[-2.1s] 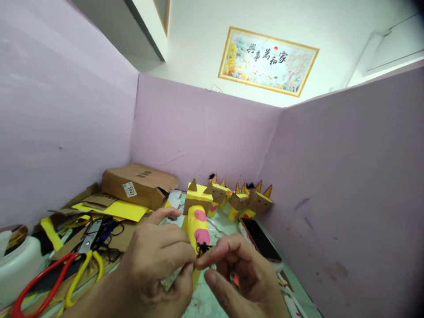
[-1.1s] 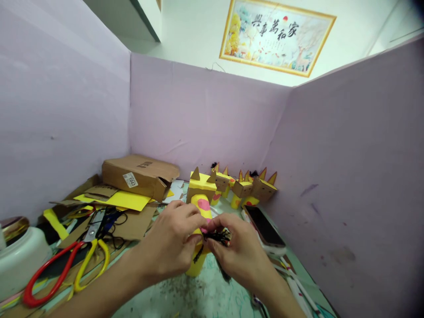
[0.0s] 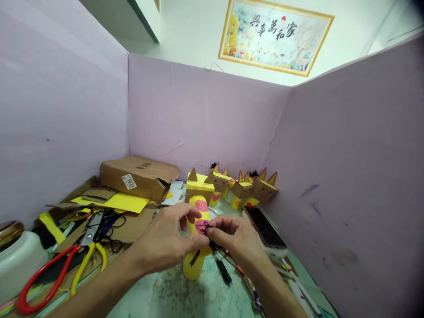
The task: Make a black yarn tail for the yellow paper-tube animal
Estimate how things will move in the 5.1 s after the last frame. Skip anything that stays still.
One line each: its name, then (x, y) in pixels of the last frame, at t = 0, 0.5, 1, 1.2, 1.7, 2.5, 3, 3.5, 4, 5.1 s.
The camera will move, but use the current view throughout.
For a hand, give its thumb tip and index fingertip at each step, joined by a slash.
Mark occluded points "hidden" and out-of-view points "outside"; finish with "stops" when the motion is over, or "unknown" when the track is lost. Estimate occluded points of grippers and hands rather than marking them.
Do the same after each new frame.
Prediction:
left hand: (204, 230)/(200, 225) (183, 224)/(189, 226) (196, 225)/(196, 234) (193, 227)/(190, 238) (197, 218)/(194, 231) (194, 212)/(196, 209) (197, 222)/(196, 230) (196, 223)/(196, 229) (195, 224)/(194, 232) (206, 227)/(204, 234)
right hand: (205, 230)/(206, 232) (205, 232)/(206, 233) (207, 230)/(207, 234) (209, 228)/(208, 232) (206, 225)/(202, 227) (205, 226)/(201, 230) (210, 222)/(204, 226) (205, 225)/(204, 230) (212, 225)/(213, 228) (210, 219)/(206, 218)

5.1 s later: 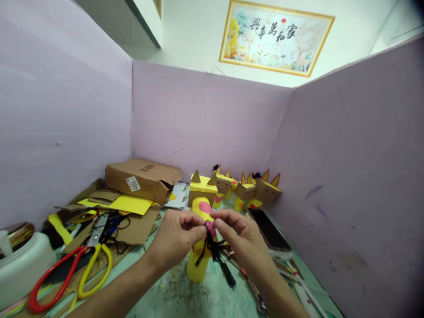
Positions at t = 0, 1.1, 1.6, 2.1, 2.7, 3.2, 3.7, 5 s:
left hand: (209, 229)/(208, 235) (204, 232)/(206, 235) (211, 231)/(209, 236) (206, 229)/(203, 235) (208, 229)/(205, 238) (198, 230)/(198, 238) (212, 232)/(213, 236) (208, 221)/(202, 233)
right hand: (214, 220)/(209, 219) (214, 221)/(215, 234) (214, 219)/(213, 231) (213, 226)/(211, 231) (209, 228)/(207, 216) (218, 228)/(220, 236) (216, 218)/(214, 227) (212, 226)/(212, 232)

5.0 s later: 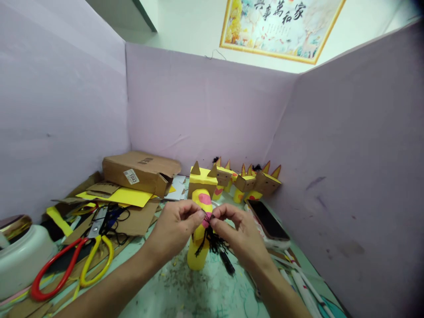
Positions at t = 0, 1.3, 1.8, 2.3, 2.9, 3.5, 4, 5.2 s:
black yarn bundle: (211, 234) (210, 234) (210, 234) (209, 234) (211, 237) (205, 243) (195, 249) (206, 245)
left hand: (207, 213)/(202, 225) (208, 216)/(206, 226) (206, 212)/(201, 222) (207, 213)/(202, 224) (202, 206)/(194, 230) (182, 234)/(212, 230) (167, 255)/(184, 271) (194, 240)/(210, 241)
right hand: (211, 218)/(211, 223) (215, 218)/(211, 211) (215, 219)/(214, 223) (213, 221)/(212, 227) (237, 201)/(234, 212) (232, 236)/(235, 226) (211, 253)/(193, 221) (208, 284)/(199, 299)

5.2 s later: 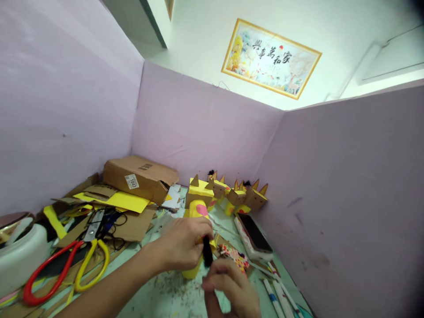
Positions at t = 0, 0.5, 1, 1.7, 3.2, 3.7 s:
right hand: (210, 284)/(203, 295) (219, 255)/(209, 247) unknown

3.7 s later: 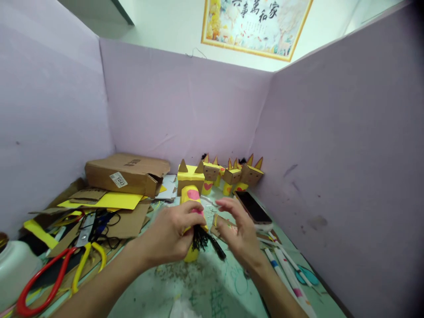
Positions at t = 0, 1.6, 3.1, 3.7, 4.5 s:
black yarn bundle: (199, 236) (199, 234) (191, 218) (194, 222) (195, 218)
left hand: (189, 229)/(207, 230) (177, 230)/(189, 239) (196, 211)/(196, 216) (183, 192)/(184, 189) (197, 215)/(196, 220)
right hand: (221, 224)/(216, 207) (201, 227)/(199, 203) (207, 205)/(206, 210) (199, 211)/(201, 216) (203, 213)/(203, 215)

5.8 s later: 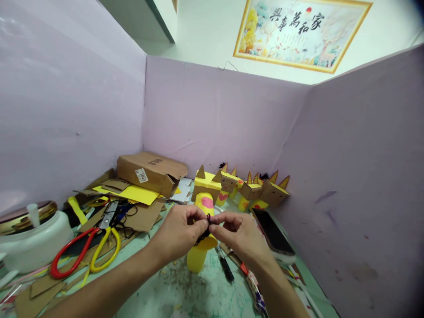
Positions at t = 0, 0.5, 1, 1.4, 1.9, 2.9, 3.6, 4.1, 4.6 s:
left hand: (208, 223)/(207, 230) (202, 223)/(201, 230) (204, 238)/(203, 232) (202, 217)/(202, 223) (202, 224)/(205, 231) (203, 226)/(206, 231) (209, 221)/(206, 215) (206, 224)/(208, 231) (206, 225)/(207, 231)
right hand: (211, 226)/(208, 224) (219, 230)/(216, 224) (211, 227)/(210, 228) (209, 227)/(209, 228) (213, 229)/(212, 230) (210, 230)/(209, 229) (209, 228)/(212, 229) stops

